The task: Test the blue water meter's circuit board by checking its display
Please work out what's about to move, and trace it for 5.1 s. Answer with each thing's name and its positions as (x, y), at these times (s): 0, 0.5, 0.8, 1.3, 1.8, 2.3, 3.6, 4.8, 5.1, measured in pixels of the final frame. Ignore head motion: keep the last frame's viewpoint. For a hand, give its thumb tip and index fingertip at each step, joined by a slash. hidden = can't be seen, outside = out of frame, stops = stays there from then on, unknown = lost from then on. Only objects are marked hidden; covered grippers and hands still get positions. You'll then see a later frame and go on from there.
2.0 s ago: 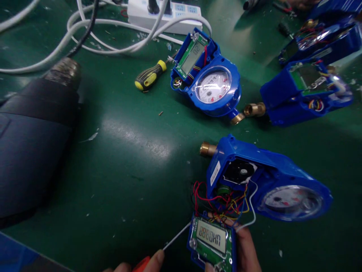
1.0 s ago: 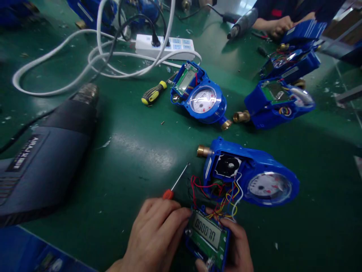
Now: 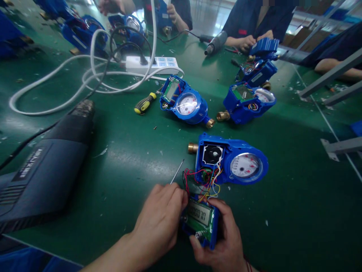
blue-cased circuit board with LCD display: (200, 222) (206, 210) (203, 214) (203, 214) (199, 216) (201, 214) (203, 215) (200, 208) (200, 209)
left hand: (178, 208)/(184, 210) (176, 206)/(178, 212) (177, 200)/(186, 196) (186, 202)/(194, 196) (181, 196)/(187, 201) (183, 196)/(186, 201) (193, 194)/(196, 198) (191, 196)/(190, 193) (192, 195)/(189, 196)
right hand: (195, 232)/(208, 202) (198, 222)/(213, 197) (198, 227)/(213, 199) (196, 230)/(213, 200) (190, 230)/(208, 201) (192, 229)/(210, 202) (193, 240)/(217, 203) (211, 235)/(202, 188) (213, 232)/(201, 189)

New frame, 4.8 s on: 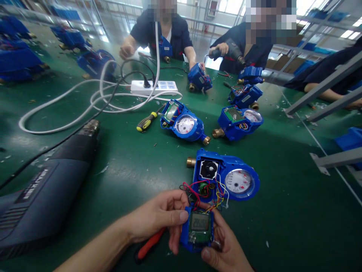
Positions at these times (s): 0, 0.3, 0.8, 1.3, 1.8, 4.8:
left hand: (189, 215)/(189, 212) (190, 214)/(188, 215) (179, 213)/(188, 210) (182, 206)/(186, 212) (178, 216)/(187, 211) (189, 204)/(188, 211)
right hand: (210, 257)/(200, 206) (212, 255)/(199, 207) (205, 246)/(197, 205) (210, 248)/(195, 208) (211, 247)/(195, 208) (201, 251)/(218, 222)

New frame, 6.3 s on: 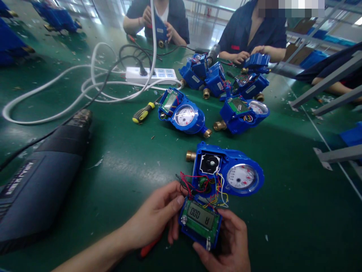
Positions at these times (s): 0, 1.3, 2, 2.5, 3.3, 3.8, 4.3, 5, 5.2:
left hand: (186, 198)/(189, 200) (195, 216)/(194, 202) (184, 194)/(190, 201) (187, 197)/(190, 201) (193, 204)/(195, 202) (188, 200)/(189, 198) (187, 201)/(190, 200) (187, 198)/(192, 202) (194, 213)/(196, 202)
right hand: (200, 243)/(219, 213) (197, 255)/(215, 213) (203, 240)/(216, 204) (206, 255)/(218, 206) (201, 255)/(224, 216) (204, 248)/(220, 205) (208, 254)/(220, 206) (205, 250)/(223, 209) (203, 250)/(222, 214)

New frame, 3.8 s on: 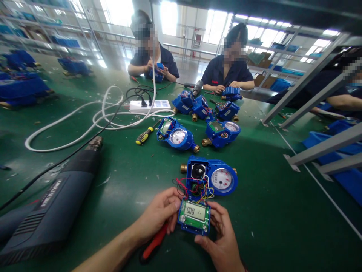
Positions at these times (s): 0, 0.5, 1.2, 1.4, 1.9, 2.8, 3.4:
blue-cased circuit board with LCD display: (194, 218) (195, 218) (195, 219) (195, 222) (193, 228) (194, 228) (196, 230)
left hand: (182, 200)/(184, 201) (182, 202)/(185, 203) (182, 200)/(187, 205) (187, 210)/(190, 205) (182, 215)/(193, 207) (189, 210)/(189, 211) (187, 215)/(190, 215)
right hand: (197, 238)/(209, 205) (199, 240)/(209, 205) (197, 240)/(210, 207) (197, 241)/(210, 210) (190, 247)/(204, 216) (192, 250)/(206, 217) (193, 249)/(207, 216)

